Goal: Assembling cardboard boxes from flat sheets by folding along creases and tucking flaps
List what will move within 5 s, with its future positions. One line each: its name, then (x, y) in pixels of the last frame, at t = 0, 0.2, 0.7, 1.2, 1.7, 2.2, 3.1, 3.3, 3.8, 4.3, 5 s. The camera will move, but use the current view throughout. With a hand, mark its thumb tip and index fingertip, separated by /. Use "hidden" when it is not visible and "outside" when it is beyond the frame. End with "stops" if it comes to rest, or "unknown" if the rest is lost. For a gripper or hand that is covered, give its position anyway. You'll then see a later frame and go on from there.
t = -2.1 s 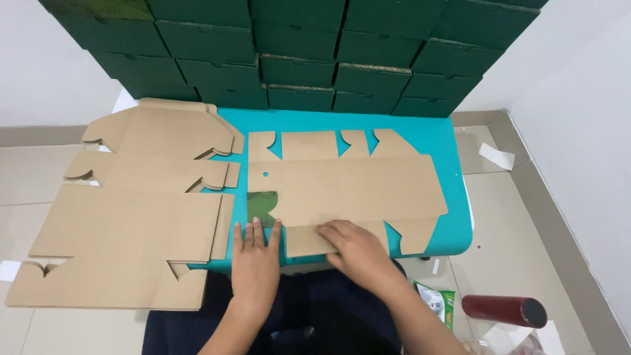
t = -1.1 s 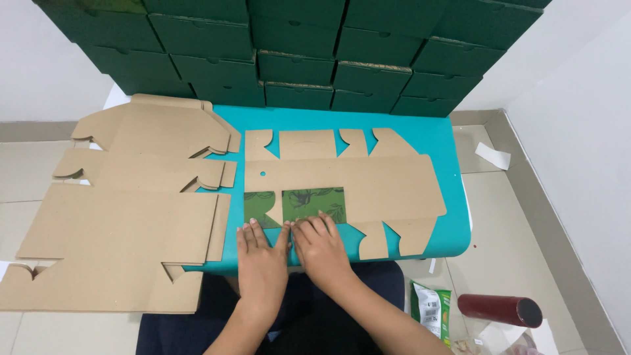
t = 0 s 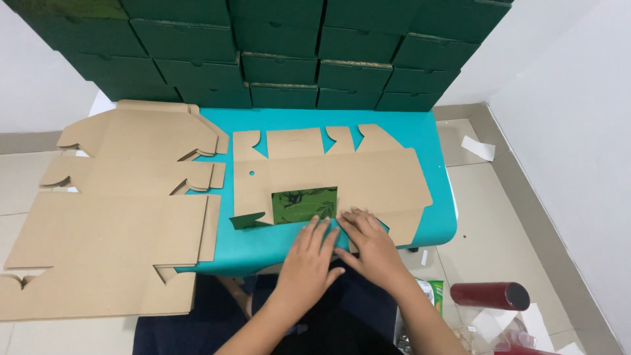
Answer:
left hand: (345, 272)/(337, 228) (345, 265)/(337, 216) (344, 266)/(340, 222) (347, 260)/(338, 221) (349, 262)/(336, 221) (347, 258)/(330, 222) (346, 254)/(327, 223) (344, 257)/(326, 223) (380, 271)/(370, 223) (375, 267)/(369, 224) (385, 274)/(375, 226)
right hand: (334, 249)/(337, 217) (360, 255)/(359, 215) (357, 215)/(373, 188) (346, 230)/(343, 222) (362, 231)/(366, 214) (360, 236)/(364, 219) (411, 242)/(403, 229) (404, 228)/(403, 224) (396, 221)/(395, 215) (411, 238)/(408, 231) (396, 245)/(400, 227)

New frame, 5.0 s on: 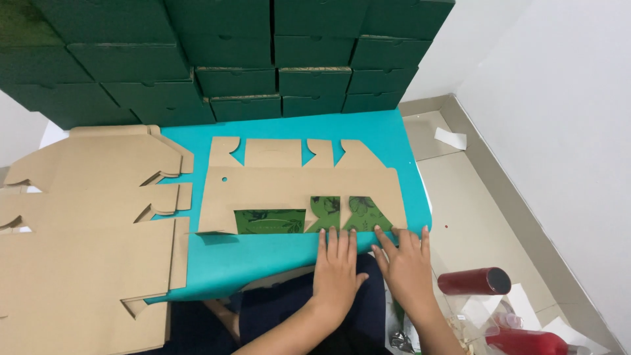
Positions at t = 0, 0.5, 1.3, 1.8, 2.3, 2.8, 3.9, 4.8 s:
green printed cardboard box blank: (302, 188) (300, 188) (295, 188) (295, 188) (298, 189) (348, 230) (297, 210) (297, 207)
left hand: (368, 277)/(353, 229) (377, 273)/(388, 230) (377, 259)/(384, 231) (380, 258)/(393, 232) (382, 277)/(384, 228) (364, 305)/(367, 303) (227, 270)/(195, 248) (254, 279)/(227, 248)
right hand: (375, 247)/(377, 228) (393, 243)/(408, 217) (386, 224)/(387, 201) (382, 186)/(382, 168) (373, 161)/(378, 141) (442, 244)/(420, 242) (221, 240)/(211, 228) (255, 261)/(250, 245)

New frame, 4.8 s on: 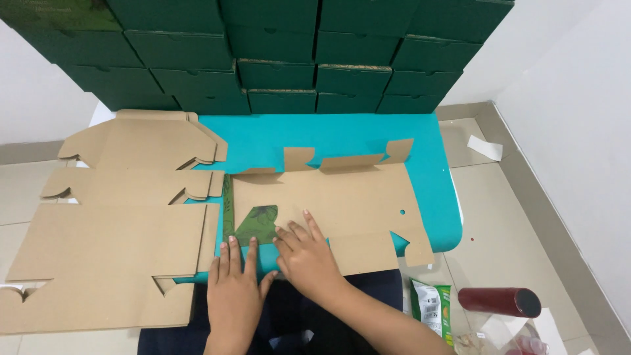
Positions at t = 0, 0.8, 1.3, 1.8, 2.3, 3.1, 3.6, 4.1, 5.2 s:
left hand: (275, 272)/(252, 239) (285, 274)/(262, 237) (295, 270)/(264, 236) (308, 277)/(297, 233) (312, 272)/(298, 233) (335, 283)/(322, 238) (343, 276)/(335, 231) (341, 270)/(334, 231) (355, 219)/(339, 195)
right hand: (279, 255)/(275, 238) (288, 293)/(280, 241) (319, 262)/(308, 249) (312, 231)/(316, 202) (315, 243)/(314, 237) (383, 269)/(372, 234) (371, 223)/(376, 215) (384, 240)/(378, 231) (410, 216)/(419, 199)

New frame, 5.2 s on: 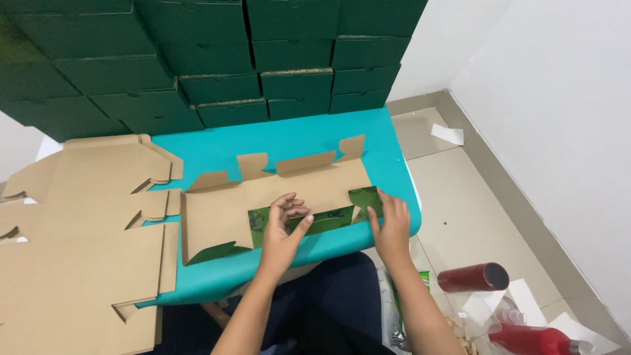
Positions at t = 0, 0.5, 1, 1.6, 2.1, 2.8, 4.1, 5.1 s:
green printed cardboard box blank: (281, 203) (280, 204) (282, 203) (271, 203) (267, 203) (265, 204) (284, 194) (289, 197)
left hand: (311, 218)/(294, 196) (317, 229)/(319, 218) (306, 228)/(310, 222) (308, 230)/(313, 227) (313, 228)/(316, 227) (266, 264)/(247, 239) (299, 220)/(303, 217) (313, 228)/(312, 227)
right hand: (370, 208)/(376, 191) (362, 214)/(378, 182) (378, 217)/(374, 213) (345, 215)/(343, 212) (332, 223)/(330, 222) (330, 225)/(332, 223) (331, 221)/(333, 227) (322, 225)/(330, 228)

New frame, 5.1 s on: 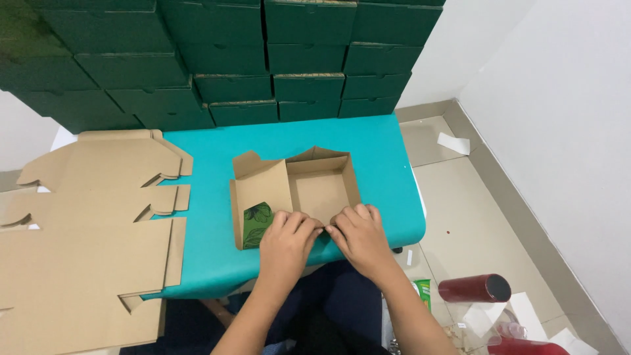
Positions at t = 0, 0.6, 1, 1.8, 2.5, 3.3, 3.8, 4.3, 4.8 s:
green printed cardboard box blank: (296, 197) (310, 198) (303, 202) (301, 184) stops
left hand: (318, 229)/(317, 228) (303, 233)/(303, 229) (332, 271)/(306, 228) (287, 234)/(291, 229) (285, 235)/(294, 226) (287, 236)/(295, 227) (295, 236)/(285, 239) (291, 238)/(280, 237) (299, 231)/(292, 225)
right hand: (327, 226)/(334, 230) (370, 196)/(372, 180) (336, 247)/(334, 240) (315, 229)/(312, 214) (316, 221)/(315, 215) (307, 224)/(303, 218) (306, 226)/(298, 213) stops

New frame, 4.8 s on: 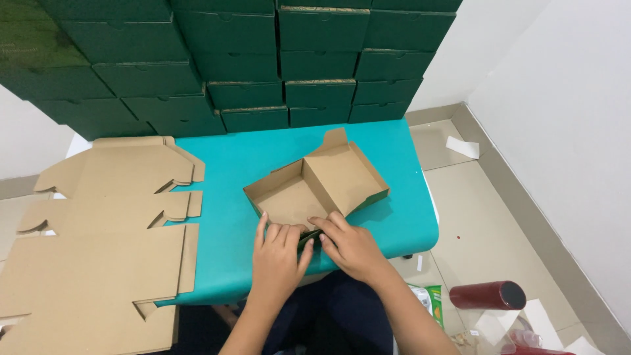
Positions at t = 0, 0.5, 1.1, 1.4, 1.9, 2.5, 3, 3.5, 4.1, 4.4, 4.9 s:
green printed cardboard box blank: (314, 190) (317, 198) (308, 211) (302, 175) (284, 142) (289, 142) (290, 142) (289, 141) (289, 143) stops
left hand: (311, 238)/(304, 232) (329, 264)/(321, 245) (268, 205)/(272, 194) (261, 160)/(267, 156) (238, 124)/(237, 109) (257, 141)/(244, 113) (256, 140)/(244, 113) (255, 139)/(247, 113) (260, 142)/(245, 115) (258, 144)/(246, 115) (254, 161)/(250, 117)
right hand: (320, 236)/(310, 220) (336, 241)/(333, 243) (368, 187)/(363, 177) (353, 129)/(333, 122) (311, 120)/(311, 91) (316, 131)/(321, 102) (316, 131)/(320, 102) (322, 129)/(319, 100) (321, 131)/(318, 101) (323, 131)/(319, 102) (317, 134)/(315, 100)

